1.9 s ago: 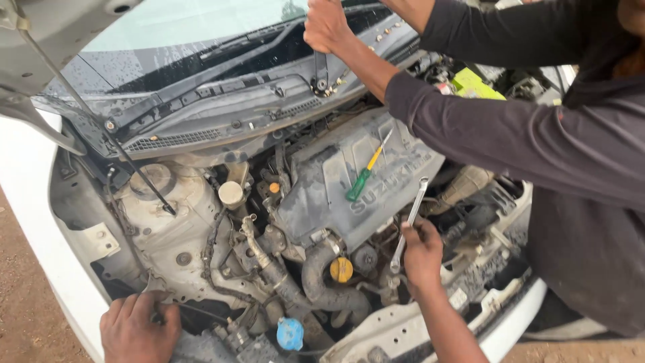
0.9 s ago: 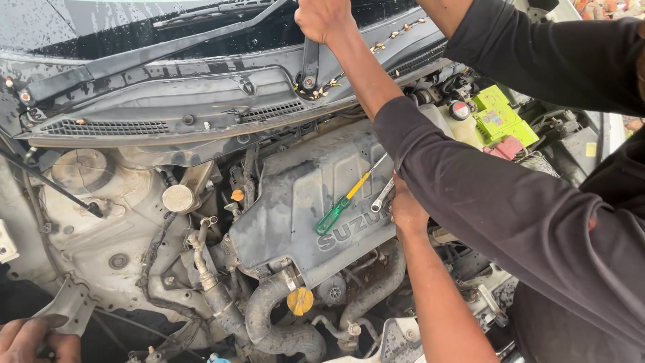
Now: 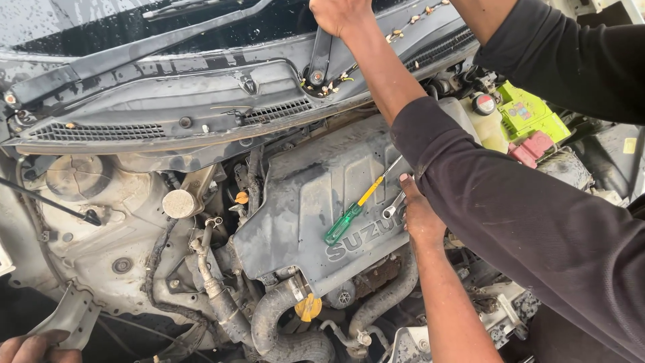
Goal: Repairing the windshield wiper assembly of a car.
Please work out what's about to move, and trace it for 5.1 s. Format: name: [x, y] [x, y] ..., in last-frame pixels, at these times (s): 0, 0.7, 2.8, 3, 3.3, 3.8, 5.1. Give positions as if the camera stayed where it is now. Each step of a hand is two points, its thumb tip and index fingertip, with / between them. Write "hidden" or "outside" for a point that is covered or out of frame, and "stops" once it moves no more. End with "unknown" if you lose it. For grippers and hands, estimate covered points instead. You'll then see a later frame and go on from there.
silver ring spanner: [407, 189] [404, 188] [410, 197] [399, 196] [403, 174] [412, 194] [425, 176]
right hand: [403, 175]/[405, 190] [397, 175]/[405, 192] [405, 186]/[406, 197] [385, 160]/[388, 163] [273, 64]/[286, 71] [325, 22]/[295, 35] [329, 109]/[314, 96]

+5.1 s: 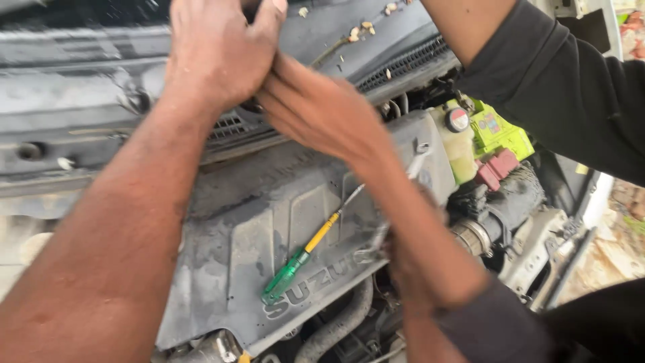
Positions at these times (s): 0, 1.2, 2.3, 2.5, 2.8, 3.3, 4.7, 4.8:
silver ring spanner: [400, 197] outside outside [346, 2] outside outside outside outside
left hand: [275, 6]/[254, 2] [245, 2]/[224, 28] outside/[246, 19] [264, 9]/[253, 35] [279, 31]/[262, 45] [287, 41]/[264, 51] [241, 97]/[225, 76] [248, 97]/[226, 76]
right hand: [294, 96]/[274, 75] outside unknown

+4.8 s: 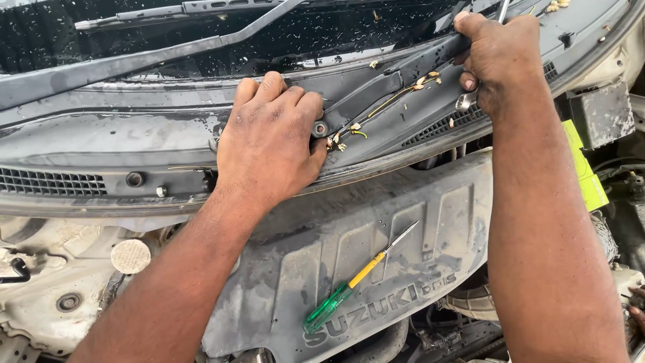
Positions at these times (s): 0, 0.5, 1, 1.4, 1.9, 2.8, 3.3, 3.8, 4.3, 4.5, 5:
silver ring spanner: [492, 45] [465, 50] [469, 46] [402, 65] [396, 67] [377, 68] [394, 75] [383, 73] [380, 71] [375, 73] [377, 65]
black windshield wiper arm: [423, 61] [399, 69] [410, 66] [405, 60] [396, 72] [378, 71] [388, 69] [377, 69] [372, 69] [378, 71] [379, 66]
left hand: [323, 140]/[307, 120] [312, 145]/[308, 138] [310, 144]/[309, 140] [310, 125]/[311, 122] [315, 133]/[317, 128] [137, 200]/[119, 184] [146, 188]/[139, 188] [314, 122]/[315, 122] [303, 125]/[299, 128] [302, 135]/[290, 134] [296, 131]/[279, 136]
right hand: [461, 16]/[466, 31] [436, 23]/[447, 39] [438, 24]/[440, 53] [365, 84]/[389, 46] [365, 95]/[374, 71] [349, 89]/[362, 59] [352, 86]/[369, 55] [345, 87]/[371, 53] [343, 85]/[372, 53] [341, 89]/[365, 53] [344, 84]/[368, 44]

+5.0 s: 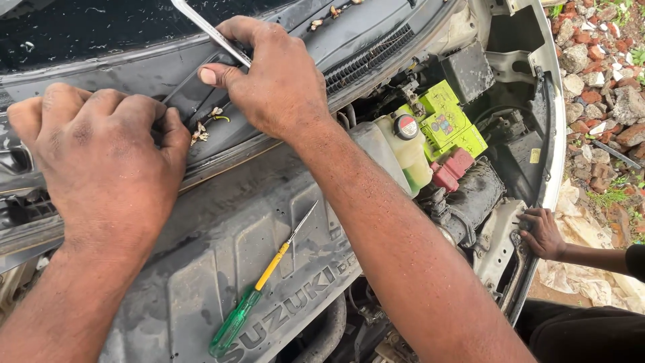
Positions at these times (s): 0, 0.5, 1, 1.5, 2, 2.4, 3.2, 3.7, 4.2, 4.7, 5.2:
silver ring spanner: [234, 51] [243, 54] [245, 53] [246, 52] [245, 52] [249, 57] [256, 60] [256, 59] [255, 66] stops
black windshield wiper arm: [237, 52] [228, 57] [220, 56] [214, 51] [208, 53] [204, 60] [210, 69] [207, 67] [214, 75] [226, 76] [230, 83]
small metal nut: hidden hidden [173, 121] [172, 117] [171, 117] [174, 120] [174, 124] [178, 120] [186, 128] [189, 125] hidden
left hand: [160, 131]/[143, 138] [185, 128]/[162, 133] [170, 131]/[172, 111] [178, 128]/[162, 117] [187, 125]/[160, 110] [184, 129]/[166, 119] [189, 136]/[174, 111] [186, 128]/[170, 115] [192, 138]/[176, 117] [188, 136]/[180, 125] [193, 132]/[180, 130]
right hand: [200, 73]/[221, 31] [206, 76]/[224, 41] [205, 73]/[223, 41] [208, 71]/[227, 37] [207, 76]/[225, 43] [211, 78]/[227, 49] [220, 79]/[242, 51] [219, 78]/[242, 55] [222, 85]/[240, 57] [230, 91]/[242, 63] [234, 103]/[257, 60]

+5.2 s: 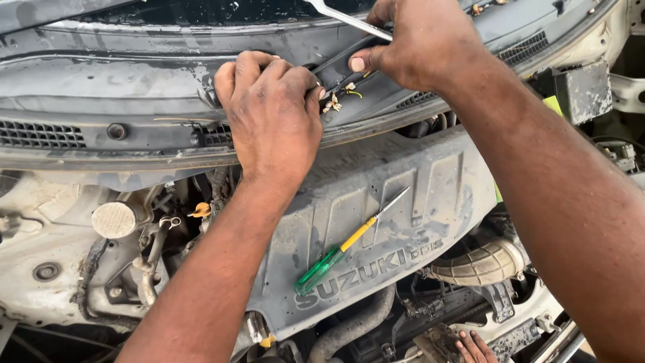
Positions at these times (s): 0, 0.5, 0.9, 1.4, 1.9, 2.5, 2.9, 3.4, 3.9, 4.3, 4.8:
silver ring spanner: [375, 30] [364, 31] [354, 22] [361, 25] [365, 121] [378, 9] [249, 5] [220, 42] [200, 35] [198, 26] outside
black windshield wiper arm: [388, 42] [384, 40] [370, 36] [383, 17] stops
left hand: [318, 89]/[309, 86] [307, 87]/[309, 86] [299, 88]/[300, 89] [295, 68]/[301, 67] [303, 74]/[298, 75] [311, 63]/[300, 68] [339, 119]/[319, 74] [343, 125]/[323, 100] [337, 130]/[310, 94] [338, 134]/[311, 118] [333, 131]/[310, 87]
right hand: [350, 68]/[377, 27] [347, 73]/[366, 32] [343, 69]/[359, 35] [342, 62]/[341, 18] [396, 168]/[355, 116] [374, 32]/[356, 20] [266, 21]/[256, 30] [228, 50]/[228, 60] [213, 47]/[212, 44] [191, 37]/[227, 39] outside

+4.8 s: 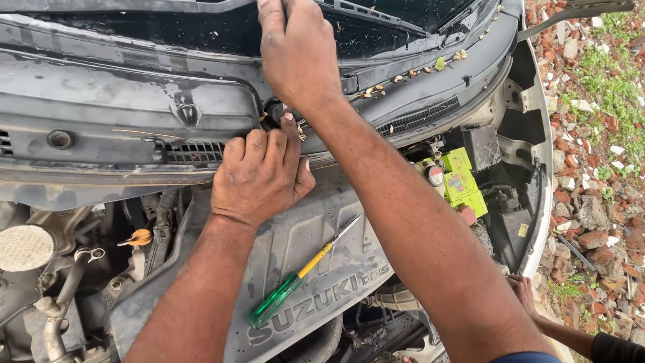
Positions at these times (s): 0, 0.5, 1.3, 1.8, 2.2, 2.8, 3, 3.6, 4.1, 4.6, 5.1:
silver ring spanner: [274, 25] [243, 30] [243, 23] [253, 26] [251, 29] [247, 25] [245, 17] [241, 15] [240, 16] [282, 25] [263, 23]
black windshield wiper arm: [369, 77] [369, 77] [369, 77] [369, 77] [369, 77] [369, 77] [359, 72] [357, 70] [357, 71] [400, 66] [400, 66]
left hand: [301, 159]/[285, 117] [297, 160]/[281, 135] [301, 153]/[279, 151] [301, 152]/[280, 148] [297, 155]/[280, 132] [292, 150]/[277, 108] [291, 150]/[276, 108] [289, 150]/[275, 107] [292, 150]/[280, 108] [324, 153]/[308, 108] [325, 154]/[310, 118]
right hand: outside/[267, 21] [224, 11]/[238, 14] outside/[232, 19] outside/[250, 23] [257, 4]/[250, 19] [374, 69]/[389, 40] [440, 54]/[440, 53] [420, 48]/[418, 54] [424, 51]/[424, 53] [277, 38]/[298, 51] [267, 48]/[280, 69]

